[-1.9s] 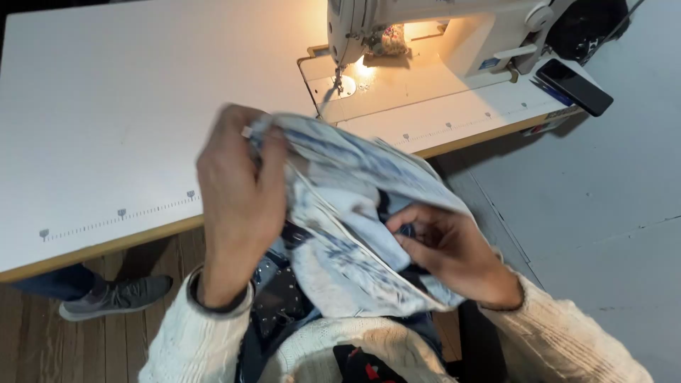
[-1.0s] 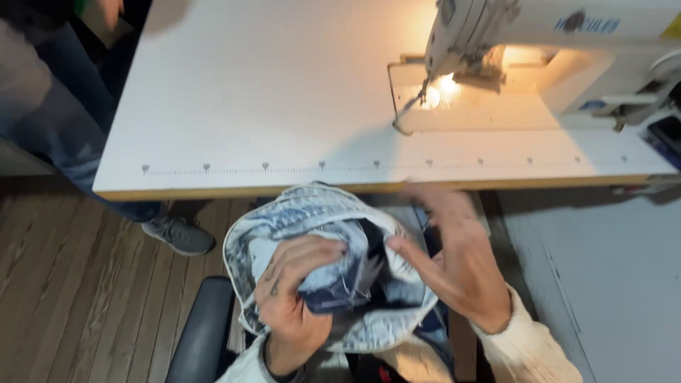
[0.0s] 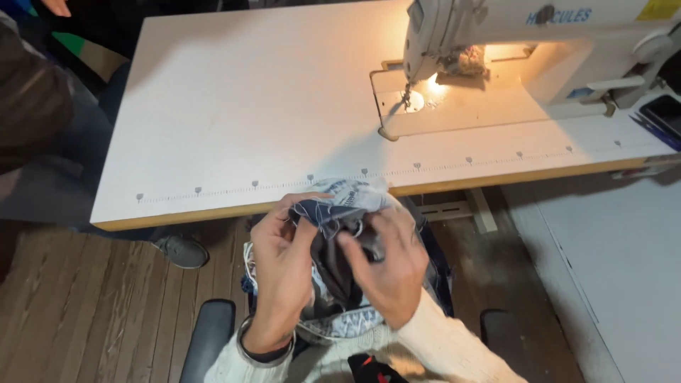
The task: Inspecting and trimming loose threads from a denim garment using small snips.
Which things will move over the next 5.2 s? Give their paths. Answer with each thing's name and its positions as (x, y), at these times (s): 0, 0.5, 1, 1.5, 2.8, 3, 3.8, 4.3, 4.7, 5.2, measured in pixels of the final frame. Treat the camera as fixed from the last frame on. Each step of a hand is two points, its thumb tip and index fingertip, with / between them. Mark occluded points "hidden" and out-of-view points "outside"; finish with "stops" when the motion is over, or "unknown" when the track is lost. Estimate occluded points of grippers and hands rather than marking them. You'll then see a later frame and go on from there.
patchwork denim garment: (343, 261) (348, 257) (343, 261) (340, 253) (391, 251) (426, 265) (500, 256) (486, 245) (464, 248) (483, 232)
left hand: (323, 213)/(331, 199) (298, 221)/(305, 210) (287, 241)/(302, 238) (326, 228)/(324, 213) (410, 250)/(413, 236) (441, 247)/(446, 227) (523, 217)/(532, 210) (508, 212)/(515, 210) (468, 206)/(479, 205) (514, 243)/(518, 231)
right hand: (341, 232)/(368, 216) (411, 235)/(409, 220) (382, 234)/(375, 227) (358, 215)/(377, 201) (431, 250)/(440, 239) (490, 268)/(507, 260) (595, 257)/(571, 250) (557, 247)/(557, 241) (541, 226)/(530, 226) (533, 272)/(517, 274)

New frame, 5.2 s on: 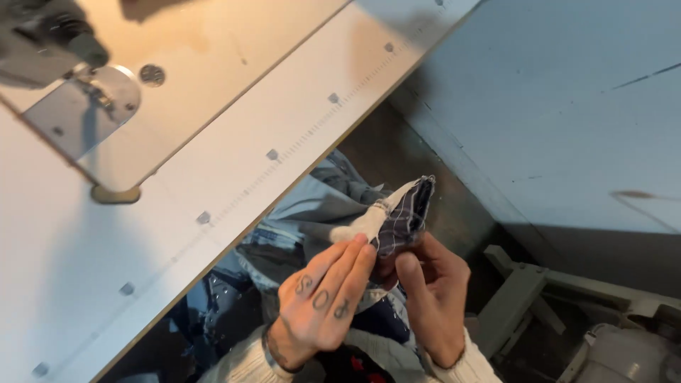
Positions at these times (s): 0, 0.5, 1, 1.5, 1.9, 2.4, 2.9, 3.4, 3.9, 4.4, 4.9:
patchwork denim garment: (330, 239) (336, 240) (335, 235) (339, 256) (334, 270) (351, 271) (367, 266) (365, 265) (347, 270) (345, 272) (336, 273)
left hand: (371, 258)/(370, 245) (359, 268)/(353, 258) (369, 274)/(366, 256) (331, 265)/(328, 250) (337, 262)/(336, 247) (353, 208)/(359, 198) (387, 220)/(388, 209) (383, 218)/(388, 208) (371, 218)/(375, 200) (336, 198)/(338, 198) (340, 241)/(347, 219)
right hand: (403, 256)/(389, 251) (413, 254)/(400, 243) (397, 268)/(389, 253) (416, 250)/(411, 237) (432, 202)/(423, 195) (438, 193)/(427, 190) (446, 213)/(419, 204) (418, 218)/(404, 206) (339, 257)/(343, 220) (394, 200)/(380, 191) (371, 237)/(369, 230)

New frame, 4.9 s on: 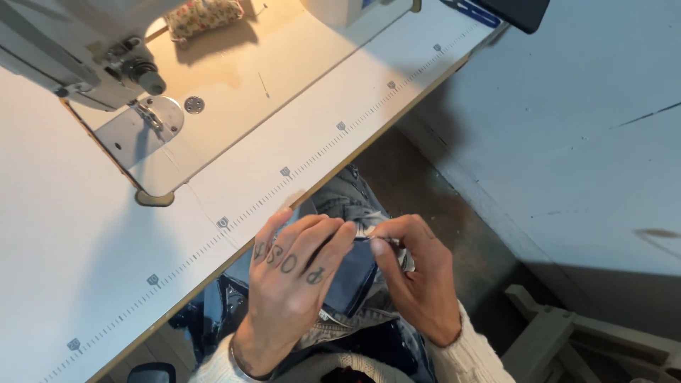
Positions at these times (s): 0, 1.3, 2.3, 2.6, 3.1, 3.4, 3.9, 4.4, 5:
patchwork denim garment: (343, 277) (339, 287) (336, 302) (336, 300) (336, 299) (335, 298) (336, 298) (345, 302) (336, 303)
blue thread snips: (471, 12) (406, 258) (397, 263) (398, 263) (401, 261) (400, 261) (390, 256) (425, 241) (400, 266)
left hand: (347, 248)/(353, 227) (361, 229)/(371, 236) (355, 236)/(365, 240) (357, 235)/(367, 238) (356, 235)/(368, 237) (356, 234)/(365, 238) (354, 231)/(363, 240) (366, 244)/(377, 248) (361, 243)/(371, 251)
right hand: (375, 247)/(373, 241) (410, 277)/(407, 254) (387, 266)/(406, 249) (387, 268)/(405, 250) (388, 267)/(399, 253) (386, 267)/(399, 250) (375, 261)/(386, 250) (415, 243)/(417, 231) (390, 271)/(402, 255)

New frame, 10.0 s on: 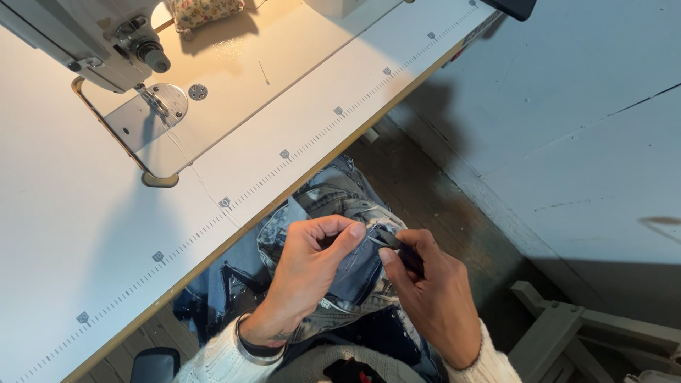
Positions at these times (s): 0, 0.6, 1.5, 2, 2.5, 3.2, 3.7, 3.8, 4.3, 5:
blue thread snips: (395, 244) (398, 240) (396, 246) (389, 233) (395, 222) (417, 245) (402, 237) (402, 236) (405, 225) (401, 236)
left hand: (359, 229)/(371, 237) (364, 233)/(374, 237) (364, 236)/(373, 241) (364, 235)/(375, 236) (360, 230)/(363, 226) (370, 231)/(378, 219) (371, 234)/(379, 224) stops
right hand: (386, 258)/(396, 245) (389, 254)/(400, 240) (389, 261)/(397, 248) (380, 247)/(385, 236) (381, 240)/(377, 232) (399, 246)/(403, 244) (391, 244)/(393, 244) (390, 245)/(391, 246) (399, 231)/(389, 241) (390, 243)/(391, 247)

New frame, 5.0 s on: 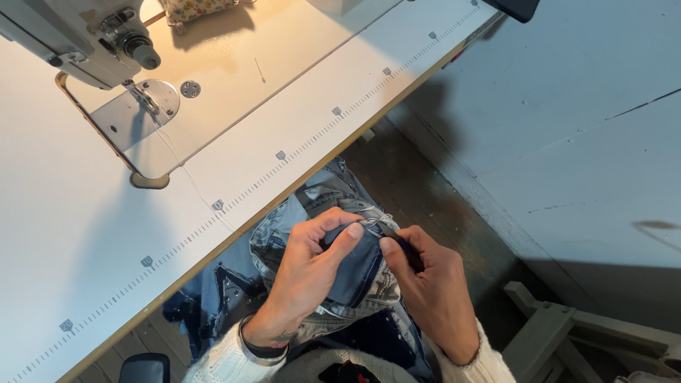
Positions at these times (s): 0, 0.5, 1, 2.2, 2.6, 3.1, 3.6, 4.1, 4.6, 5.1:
blue thread snips: (397, 239) (389, 237) (390, 235) (390, 233) (385, 231) (392, 239) (396, 237) (396, 231) (392, 235) (390, 236)
left hand: (358, 228)/(374, 230) (354, 228)/(369, 226) (353, 225)/(369, 219) (356, 229)/(371, 221) (347, 226)/(362, 223) (357, 232)/(367, 224) (357, 234)/(368, 229) (367, 239)/(379, 237) (360, 234)/(372, 225) (358, 234)/(370, 225)
right hand: (385, 246)/(386, 250) (377, 243)/(375, 247) (378, 241)/(378, 247) (380, 241)/(379, 250) (373, 238)/(370, 246) (382, 246)/(381, 250) (386, 244)/(385, 249) (384, 237)/(383, 247) (383, 244)/(380, 249) (384, 244)/(384, 252)

